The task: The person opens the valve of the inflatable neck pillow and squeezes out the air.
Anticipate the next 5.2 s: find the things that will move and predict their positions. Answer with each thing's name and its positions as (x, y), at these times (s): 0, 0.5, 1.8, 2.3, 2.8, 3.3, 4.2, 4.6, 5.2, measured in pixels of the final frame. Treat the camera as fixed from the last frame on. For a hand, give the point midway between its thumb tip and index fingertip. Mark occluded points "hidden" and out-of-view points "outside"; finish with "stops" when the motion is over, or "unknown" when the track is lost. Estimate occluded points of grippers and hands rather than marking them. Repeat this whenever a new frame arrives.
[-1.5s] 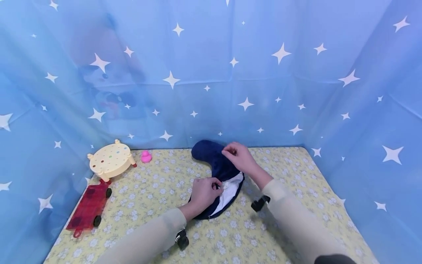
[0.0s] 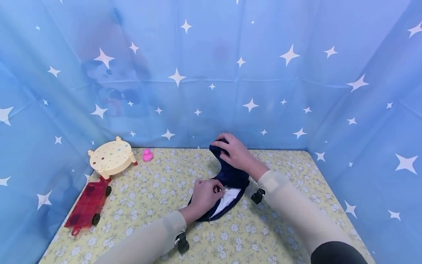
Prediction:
right hand: (221, 147) (228, 152) (229, 159) (227, 164) (227, 163) (228, 164) (228, 168) stops

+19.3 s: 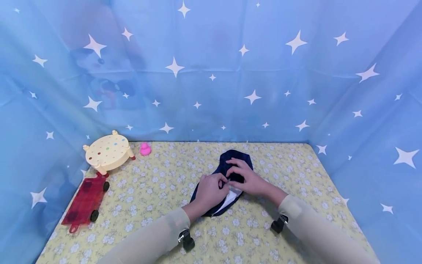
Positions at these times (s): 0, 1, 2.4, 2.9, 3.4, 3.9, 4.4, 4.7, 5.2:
navy inflatable neck pillow: (224, 182) (223, 186) (220, 186) (217, 188) (216, 188) (215, 188) (216, 185) (219, 186) (215, 189)
left hand: (232, 184) (232, 185) (220, 194) (196, 184) (188, 177) (183, 178) (222, 202) (218, 203) (181, 178)
right hand: (233, 179) (232, 188) (236, 169) (238, 152) (233, 143) (232, 153) (245, 182) (247, 188) (252, 159)

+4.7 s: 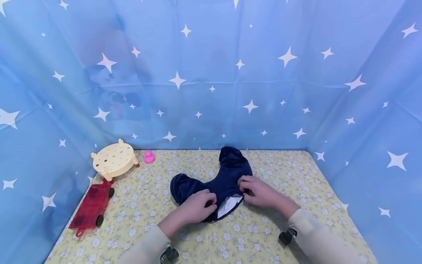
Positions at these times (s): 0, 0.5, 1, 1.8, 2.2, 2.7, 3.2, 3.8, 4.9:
navy inflatable neck pillow: (220, 191) (215, 194) (236, 201) (235, 201) (236, 201) (236, 191) (229, 182) (228, 183) hidden
left hand: (218, 206) (183, 183) (220, 241) (216, 234) (208, 169) (197, 167) (191, 211) (191, 204) unknown
right hand: (247, 192) (251, 165) (225, 155) (227, 158) (253, 176) (264, 203) (256, 168) (258, 173) unknown

